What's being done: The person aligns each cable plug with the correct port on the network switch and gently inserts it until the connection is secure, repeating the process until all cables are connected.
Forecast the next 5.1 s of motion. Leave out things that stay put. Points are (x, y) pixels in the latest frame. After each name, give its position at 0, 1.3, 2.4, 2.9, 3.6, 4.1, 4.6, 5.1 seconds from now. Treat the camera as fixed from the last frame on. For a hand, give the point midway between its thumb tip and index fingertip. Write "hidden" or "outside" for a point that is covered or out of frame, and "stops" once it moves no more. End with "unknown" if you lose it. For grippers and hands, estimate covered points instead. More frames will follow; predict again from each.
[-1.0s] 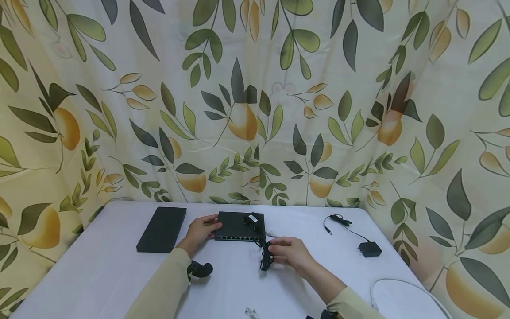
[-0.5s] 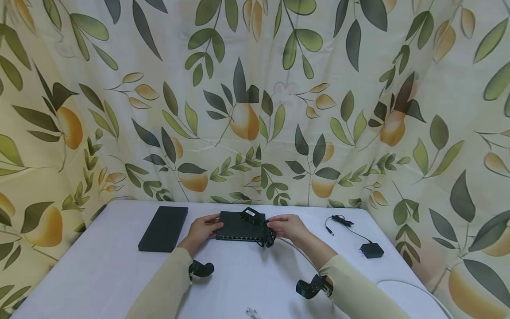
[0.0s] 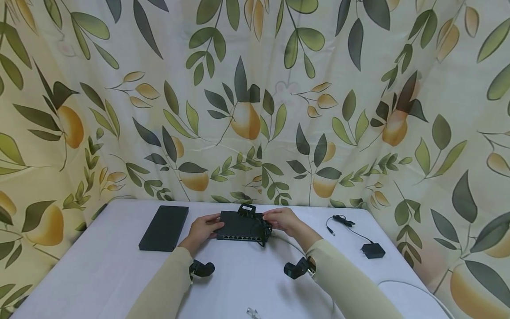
black power adapter with bundled cord: (260, 223) (264, 224) (270, 226) (275, 230) stops
white ethernet cable: (301, 252) (301, 252) (301, 252) (301, 252) (301, 252) (314, 264) (314, 264) (320, 267)
right hand: (272, 216) (274, 218) (281, 219) (286, 218) (296, 232) (295, 240) (299, 241) (307, 243)

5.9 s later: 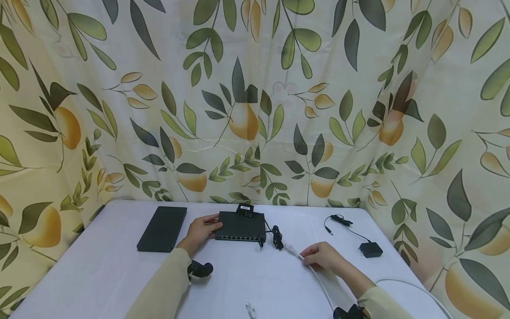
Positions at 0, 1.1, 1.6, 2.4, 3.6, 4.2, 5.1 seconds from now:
white ethernet cable: (318, 278) (297, 285) (289, 286) (271, 288) (255, 286) (249, 285) (241, 282)
right hand: (310, 258) (293, 268) (282, 270) (268, 274) (256, 270) (254, 265) (249, 257)

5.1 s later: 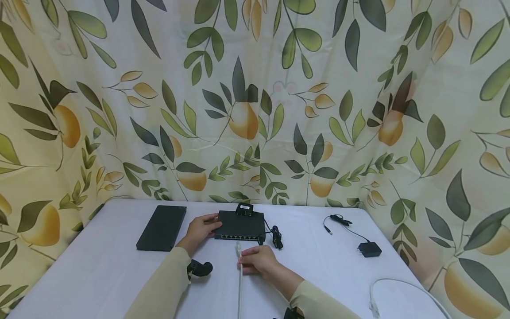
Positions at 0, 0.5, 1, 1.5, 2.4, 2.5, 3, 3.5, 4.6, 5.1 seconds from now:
white ethernet cable: (241, 281) (236, 280) (234, 281) (232, 281) (234, 280) (235, 280) (234, 281) (234, 279) (223, 276) (223, 276)
right hand: (248, 257) (248, 252) (247, 252) (247, 250) (247, 249) (247, 248) (247, 247) (247, 246) (257, 239) (279, 206)

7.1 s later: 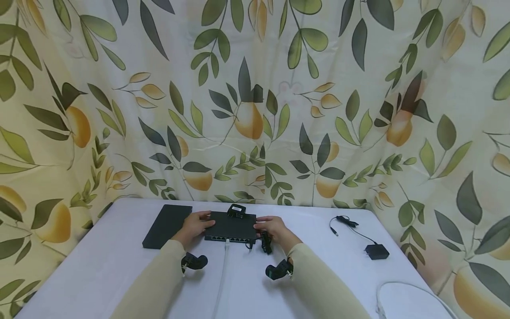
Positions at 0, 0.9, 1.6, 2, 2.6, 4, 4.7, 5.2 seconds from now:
black network switch with a row of ports: (231, 228) (222, 227) (223, 227) (222, 227) (222, 227) (218, 226) (214, 225) (214, 225)
flat dark gray switch box: (167, 226) (167, 226) (168, 227) (168, 230) (168, 248) (168, 277) stops
black power adapter with bundled cord: (264, 237) (255, 237) (254, 237) (254, 237) (254, 237) (254, 237) (245, 233) (245, 233)
left hand: (222, 217) (213, 216) (171, 218) (170, 222) (168, 240) (169, 266) stops
right hand: (264, 223) (256, 223) (257, 223) (257, 223) (256, 223) (253, 222) (250, 216) (238, 225)

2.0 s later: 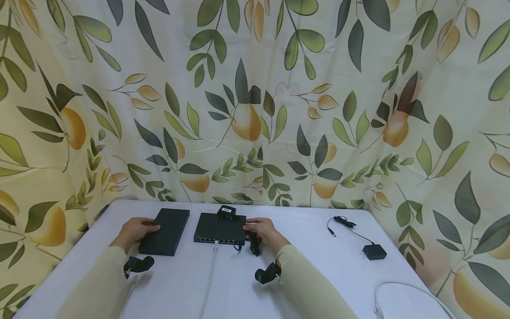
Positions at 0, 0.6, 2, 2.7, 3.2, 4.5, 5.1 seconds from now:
flat dark gray switch box: (165, 232) (165, 251) (164, 280) stops
black power adapter with bundled cord: (253, 238) (253, 238) (253, 238) (242, 235) stops
left hand: (167, 224) (165, 243) (165, 269) stops
right hand: (254, 224) (254, 224) (250, 223) (247, 218) (235, 227) (194, 278) (194, 279)

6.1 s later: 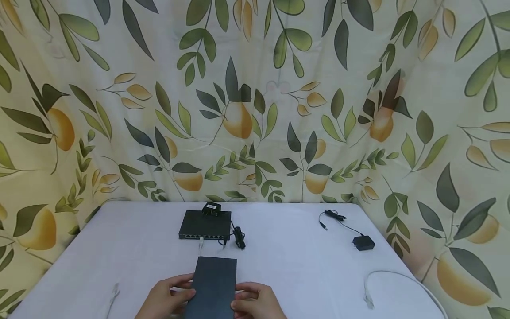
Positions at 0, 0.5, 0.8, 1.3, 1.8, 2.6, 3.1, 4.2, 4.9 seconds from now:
flat dark gray switch box: (213, 291) (240, 294) (252, 294) (263, 293) (265, 292) (269, 279) (270, 272) stops
left hand: (205, 283) (232, 290) (244, 293) (256, 292) (258, 287) (263, 270) (261, 261) (195, 220) (187, 222)
right hand: (241, 295) (268, 301) (279, 302) (290, 301) (293, 297) (295, 277) (296, 270) stops

